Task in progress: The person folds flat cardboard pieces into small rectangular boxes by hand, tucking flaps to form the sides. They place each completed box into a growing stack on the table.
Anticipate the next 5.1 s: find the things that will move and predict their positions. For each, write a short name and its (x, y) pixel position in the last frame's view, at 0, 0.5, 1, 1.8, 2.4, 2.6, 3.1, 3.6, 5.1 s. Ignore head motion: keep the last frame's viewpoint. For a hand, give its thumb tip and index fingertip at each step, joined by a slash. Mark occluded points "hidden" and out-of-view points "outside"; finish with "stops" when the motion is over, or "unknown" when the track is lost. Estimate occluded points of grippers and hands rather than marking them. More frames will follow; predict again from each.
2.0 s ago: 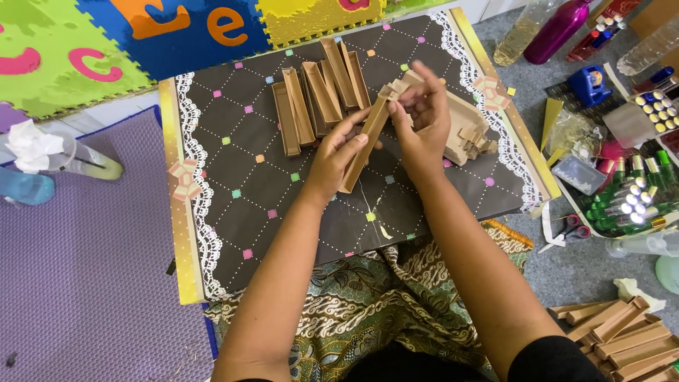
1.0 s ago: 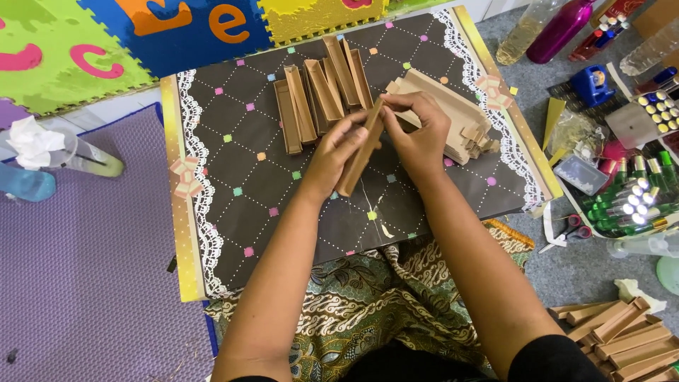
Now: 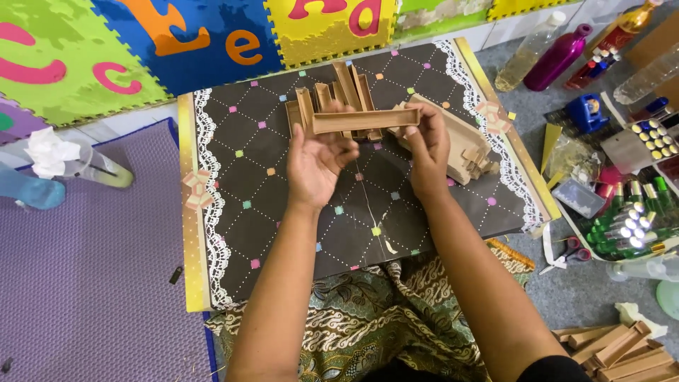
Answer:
narrow brown cardboard box: (366, 120) (341, 133) (334, 135) (362, 92) (336, 111) (347, 104) stops
foldable brown cardboard box blank: (451, 136) (451, 136) (451, 136) (451, 136) (451, 136) (451, 136) (451, 136) (444, 135) (389, 196)
left hand: (298, 126)/(336, 103) (303, 127)/(293, 97) (302, 126)/(294, 103) (268, 120)/(256, 100) (270, 125)/(263, 107) (274, 124)/(267, 107) (283, 125)/(277, 110) (420, 172)/(450, 151) (401, 231)/(399, 218)
right hand: (409, 127)/(408, 107) (374, 147)/(382, 133) (368, 150)/(373, 146) (372, 139)/(388, 140) (359, 141)/(357, 130) (362, 139)/(362, 134) (410, 118)/(454, 82) (459, 167)/(447, 160) (414, 214)/(407, 182)

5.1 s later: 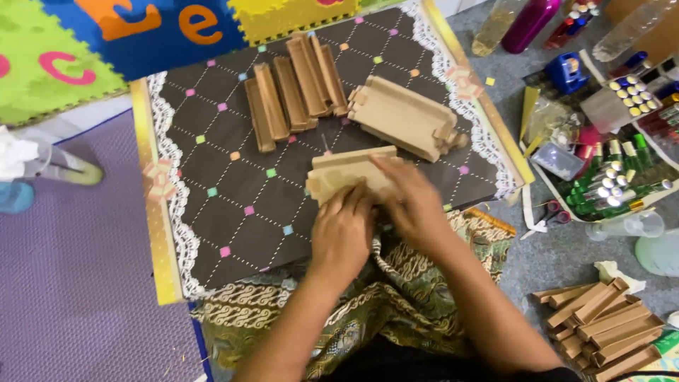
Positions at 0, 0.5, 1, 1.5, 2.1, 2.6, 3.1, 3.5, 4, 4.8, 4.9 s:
foldable brown cardboard box blank: (352, 175) (353, 181) (351, 181) (357, 181) stops
left hand: (373, 211)/(371, 198) (350, 219)/(316, 181) (339, 209)/(314, 191) (330, 200)/(334, 167) (336, 195)/(343, 185) (341, 208)/(342, 186) (340, 197)/(341, 181) (339, 197)/(342, 183) (332, 214)/(344, 195) (338, 193)/(341, 191) (335, 191)/(338, 170)
right hand: (383, 193)/(373, 160) (352, 213)/(343, 179) (380, 201)/(377, 183) (384, 196)/(370, 163) (373, 189)/(376, 182) (385, 185)/(368, 158) (376, 186)/(366, 165) (374, 184)/(376, 176) (383, 198)/(379, 192) (377, 182)/(382, 181) (374, 185)/(378, 175)

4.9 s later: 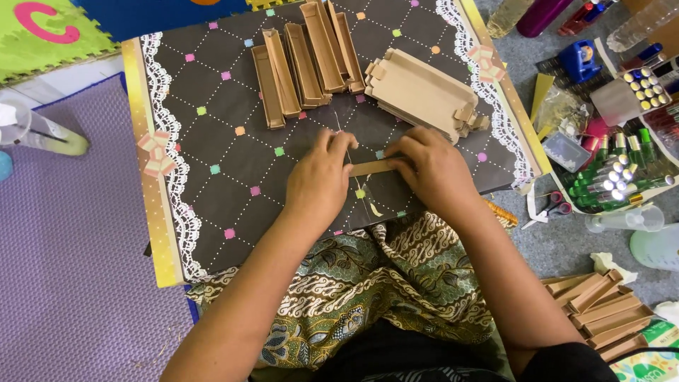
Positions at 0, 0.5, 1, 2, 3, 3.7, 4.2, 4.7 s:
foldable brown cardboard box blank: (371, 167) (374, 165) (373, 166) (354, 160) (350, 177) (350, 190) (339, 148) (377, 127)
left hand: (345, 171)/(351, 148) (357, 168)/(355, 168) (354, 184)/(359, 166) (350, 142)/(332, 107) (347, 158)/(344, 123) (342, 151)/(350, 134) (356, 153)/(355, 123) (357, 151)/(369, 142)
right hand: (388, 166)/(392, 156) (393, 181)/(388, 164) (393, 183)/(377, 169) (362, 156)/(385, 91) (353, 148)/(365, 109) (356, 140)/(354, 127) (373, 135)/(379, 130) (363, 152)/(383, 116)

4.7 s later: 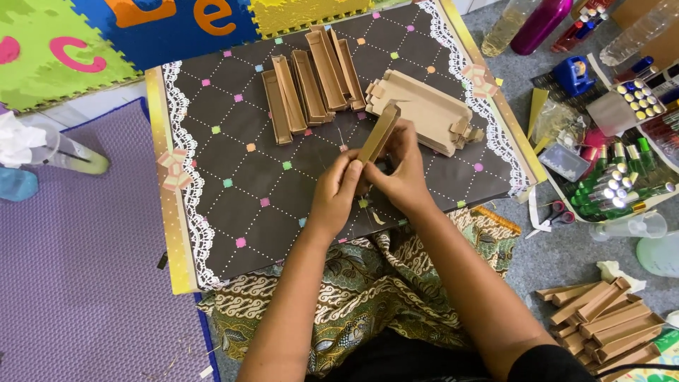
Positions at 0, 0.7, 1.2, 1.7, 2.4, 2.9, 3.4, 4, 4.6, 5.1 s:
foldable brown cardboard box blank: (377, 139) (357, 179) (350, 193) (349, 197) (319, 131) (326, 108) (333, 108) (335, 109) (342, 111) (314, 140)
left hand: (358, 162)/(369, 154) (354, 172)/(341, 129) (349, 173)/(348, 148) (353, 172)/(347, 150) (346, 159)/(344, 138) (330, 153)/(338, 139) (335, 153)/(342, 139) (334, 155)/(341, 141) (334, 153)/(340, 139) (321, 151)/(328, 125)
right hand: (364, 163)/(382, 130) (356, 165)/(369, 133) (365, 152)/(372, 130) (360, 155)/(357, 144) (360, 157)/(369, 144) (347, 169)/(345, 159) (348, 165)/(348, 160) (349, 164)/(351, 162) (340, 170)/(348, 166) (349, 162)/(360, 139)

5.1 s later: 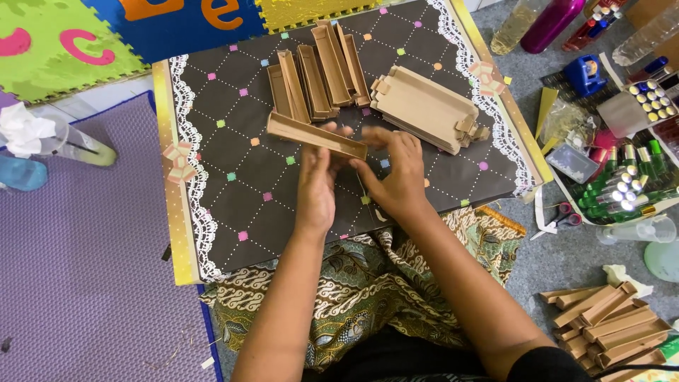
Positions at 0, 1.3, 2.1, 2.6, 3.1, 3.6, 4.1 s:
foldable brown cardboard box blank: (317, 136) (321, 150) (326, 152) (336, 147) (338, 147) (338, 148) (325, 150)
left hand: (324, 147)/(332, 122) (276, 154)/(281, 138) (317, 150)/(321, 143) (281, 155)/(300, 134) (287, 150)/(296, 142) (296, 152)/(299, 137) (303, 150)/(275, 125)
right hand: (353, 159)/(364, 136) (357, 153)/(359, 144) (356, 155)/(361, 152) (359, 150)/(361, 137) (358, 150)/(360, 138) (360, 148)/(361, 141) (353, 161)/(350, 142)

